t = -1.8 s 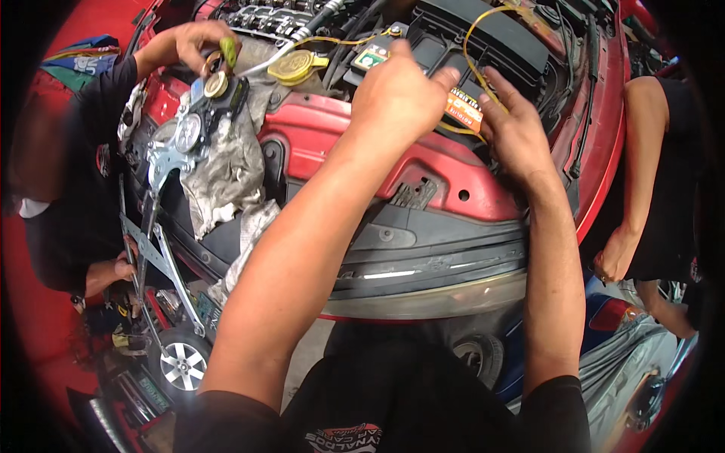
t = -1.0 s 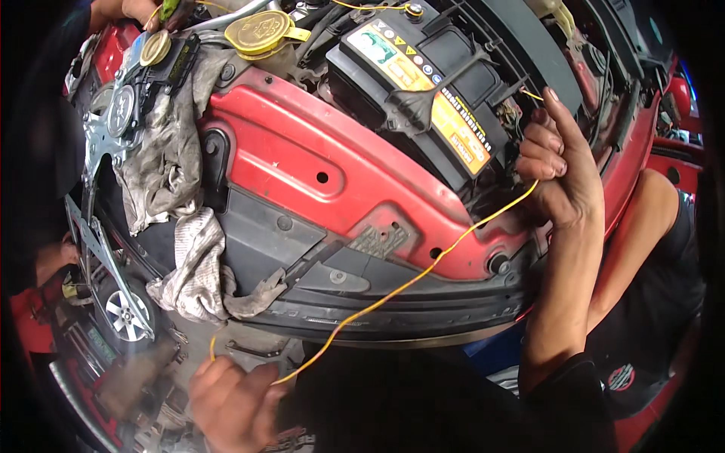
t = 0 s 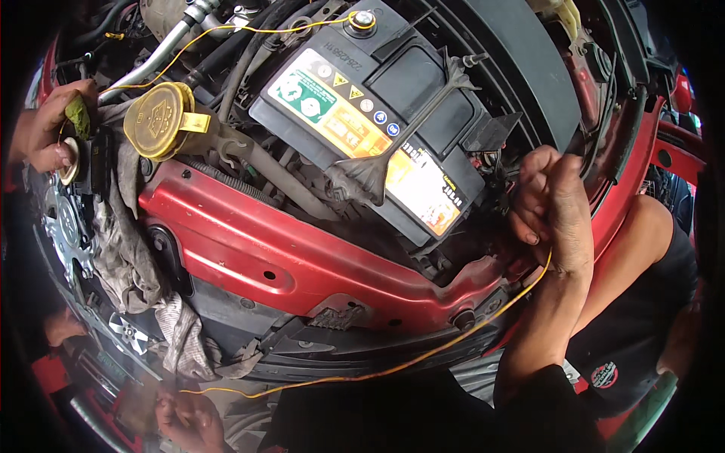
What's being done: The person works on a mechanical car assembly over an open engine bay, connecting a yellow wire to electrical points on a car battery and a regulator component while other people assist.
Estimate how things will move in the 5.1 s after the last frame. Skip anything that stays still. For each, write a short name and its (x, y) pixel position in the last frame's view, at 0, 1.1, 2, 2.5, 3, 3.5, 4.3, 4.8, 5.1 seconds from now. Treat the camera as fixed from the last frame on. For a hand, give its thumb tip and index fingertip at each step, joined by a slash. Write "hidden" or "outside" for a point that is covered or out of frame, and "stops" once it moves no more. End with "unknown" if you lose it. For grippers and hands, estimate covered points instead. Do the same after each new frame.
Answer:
yellow wire: (425, 357) (360, 240) (318, 168) (283, 185) (287, 177) (341, 194) (363, 85) (353, 96) (359, 94)
left hand: (160, 393)/(166, 390) (127, 359)/(127, 327) (192, 297)/(183, 276) (402, 246)/(427, 221) (393, 249)/(383, 231) (390, 247)/(388, 267) (460, 206)/(484, 165) (456, 220)/(470, 190) (456, 219)/(472, 192)
right hand: (585, 153)/(530, 168) (517, 152)/(512, 148) (476, 175)/(463, 179) (439, 224)/(418, 229) (420, 244)/(423, 241) (414, 266)/(425, 251) (538, 172)/(542, 164) (499, 162)/(502, 150) (499, 158)/(498, 142)

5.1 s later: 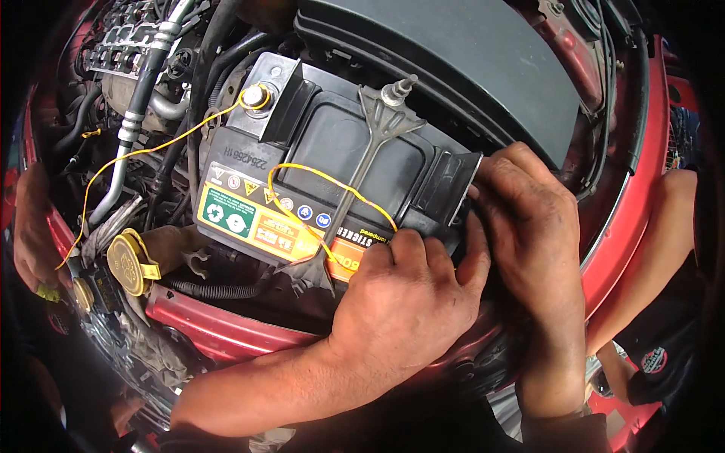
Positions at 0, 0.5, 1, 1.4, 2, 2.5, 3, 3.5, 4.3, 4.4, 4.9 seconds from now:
yellow wire: (297, 166) (376, 174) (286, 333) (279, 298) (275, 317) (296, 361) (277, 367) (269, 375) (260, 371) (260, 368) (263, 378)
left hand: (440, 271)/(454, 235) (541, 334)/(493, 260) outside/(174, 442) (193, 430)/(158, 418) (164, 433)/(158, 423) (211, 439)/(182, 425) (187, 435)/(167, 435) (175, 439)/(158, 437) (178, 440)/(162, 436) (180, 440)/(163, 435) (186, 441)/(168, 437)
right hand: (478, 190)/(473, 168) (521, 129)/(520, 114) (484, 83)/(491, 85) (488, 66)/(486, 67) (471, 101)/(469, 99) (489, 146)/(477, 127) (487, 141)/(478, 127) (480, 139)/(479, 130) (480, 135)/(476, 123) (486, 131)/(488, 121) (490, 148)/(474, 133)

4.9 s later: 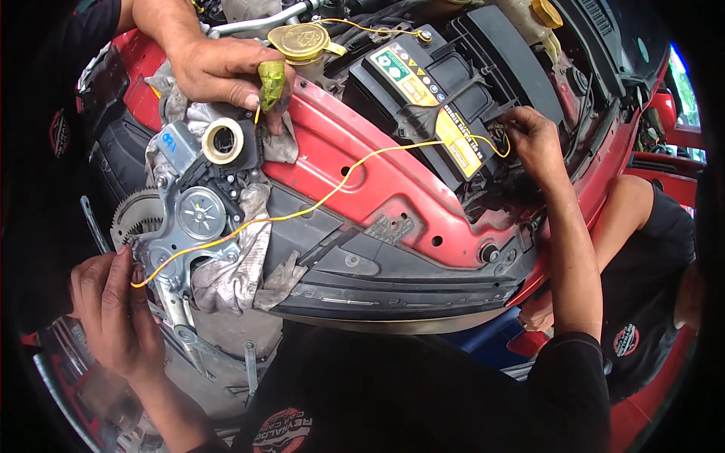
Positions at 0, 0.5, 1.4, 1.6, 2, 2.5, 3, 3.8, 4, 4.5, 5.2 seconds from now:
yellow wire: (338, 187) (337, 190) (357, 184) (360, 185) (377, 199) (381, 202) (394, 186) (344, 189) (356, 187) stops
dirty white rag: (230, 277) (230, 277) (230, 277) (230, 277) (230, 277) (230, 277) (230, 277) (240, 284) (281, 296) (528, 220) (503, 195)
long grey rag: (280, 282) (280, 282) (280, 282) (280, 282) (280, 282) (280, 282) (280, 282) (264, 260) (259, 252) (352, 243) (346, 250)
left hand: (137, 276)/(125, 244) (131, 279)/(122, 245) (164, 207)/(153, 184) (195, 185)/(182, 158) (219, 170)/(215, 142) (214, 174)/(211, 145) (199, 182)/(208, 155) (208, 163)/(209, 146) (210, 166)/(213, 146) (188, 185)/(192, 161) (196, 196)/(196, 167)
right hand: (511, 128)/(503, 118) (502, 119)/(504, 123) (518, 124)/(516, 120) (518, 125)/(521, 125) (521, 129)/(517, 126) (516, 126)/(518, 124) (532, 126)/(526, 120) (276, 290)/(286, 276) (393, 302)/(401, 289) (621, 179)/(599, 168) (506, 126)/(512, 122)

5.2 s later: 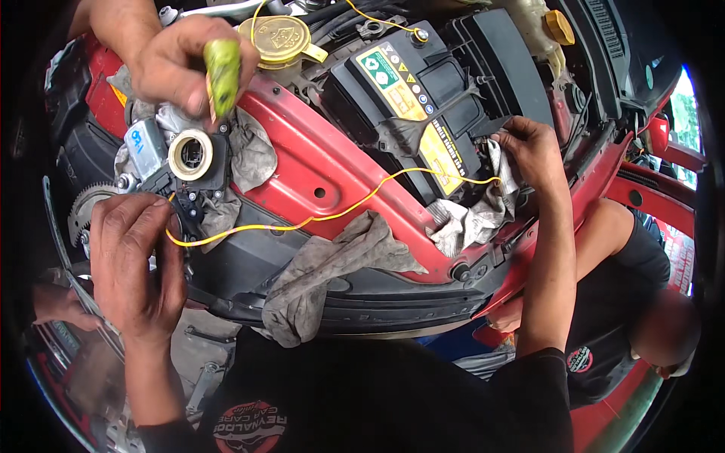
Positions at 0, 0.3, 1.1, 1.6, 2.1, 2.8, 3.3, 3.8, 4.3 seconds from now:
yellow wire: (335, 215) (338, 217) (294, 233) (337, 221) (323, 236) (316, 229) (325, 231) (325, 238) (323, 239)
left hand: (164, 227)/(160, 203) (164, 224)/(160, 203) (166, 233)/(158, 215) (159, 232)/(154, 218) (177, 234)/(167, 220) (181, 193)/(170, 177) (181, 186)/(174, 169) (192, 209)/(182, 180) (192, 223)/(183, 193)
right hand: (495, 136)/(500, 131) (494, 130)/(507, 128) (498, 131)/(503, 129) (496, 135)/(502, 126) (502, 129)/(511, 125) stops

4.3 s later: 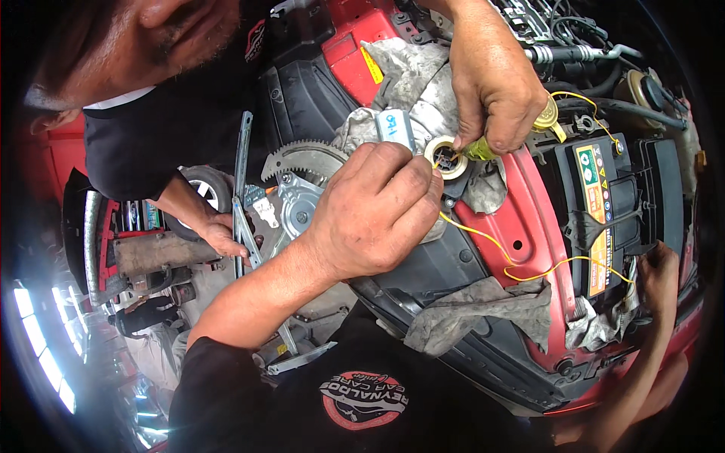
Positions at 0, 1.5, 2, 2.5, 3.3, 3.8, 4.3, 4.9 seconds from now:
yellow wire: (520, 279) (441, 370) (442, 392) (430, 379) (454, 352) (460, 346) (459, 340) (477, 310)
dirty white rag: (606, 319) (620, 289) (612, 318) stops
left hand: (416, 209)/(432, 182) (296, 394)/(289, 397) (317, 394)/(311, 393) (334, 377)/(336, 382) (365, 365)/(359, 356) (363, 362)/(361, 348) (358, 346)/(357, 337) (349, 340)/(352, 350)
right hand: (644, 257)/(643, 254) (649, 237)/(655, 239) (645, 287)/(667, 252) (359, 374)/(372, 376) (378, 357)/(380, 354) (381, 350)/(384, 348) (379, 348)/(379, 341) (368, 358)/(374, 351)

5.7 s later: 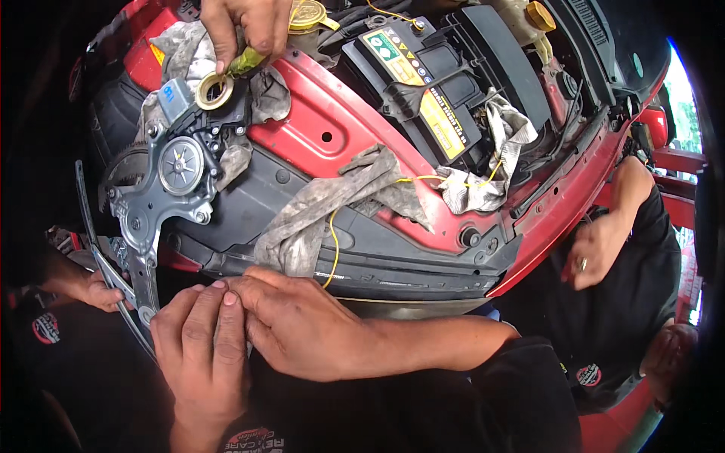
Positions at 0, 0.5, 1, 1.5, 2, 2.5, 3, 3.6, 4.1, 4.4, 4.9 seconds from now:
yellow wire: (333, 224) (353, 217) (351, 219) (340, 227) (339, 229) (353, 217) (366, 208) (272, 205) (331, 193) (340, 221) (305, 173)
dirty white rag: (494, 170) (494, 170) (486, 184) (491, 174) (486, 176) (486, 175) (483, 177) (488, 169) (515, 139) (480, 182) (499, 187)
left hand: (230, 323)/(224, 290) (243, 320)/(244, 275) (216, 289)/(222, 259) (201, 276)/(200, 244) (199, 276)/(196, 244) (195, 276)/(195, 249) (192, 275)/(182, 248) (162, 176)/(148, 147) (185, 132)/(185, 97) (154, 135)/(153, 111) (195, 115)/(185, 98)
right hand: (243, 316)/(238, 296) (272, 310)/(248, 215) (503, 122)/(513, 114) (516, 123)/(522, 132) (495, 134)/(499, 140) (509, 134)/(515, 125) (509, 138)/(514, 127) (518, 143)/(520, 126) (520, 150)/(524, 132) (504, 145)/(511, 130) (523, 153)/(524, 136)

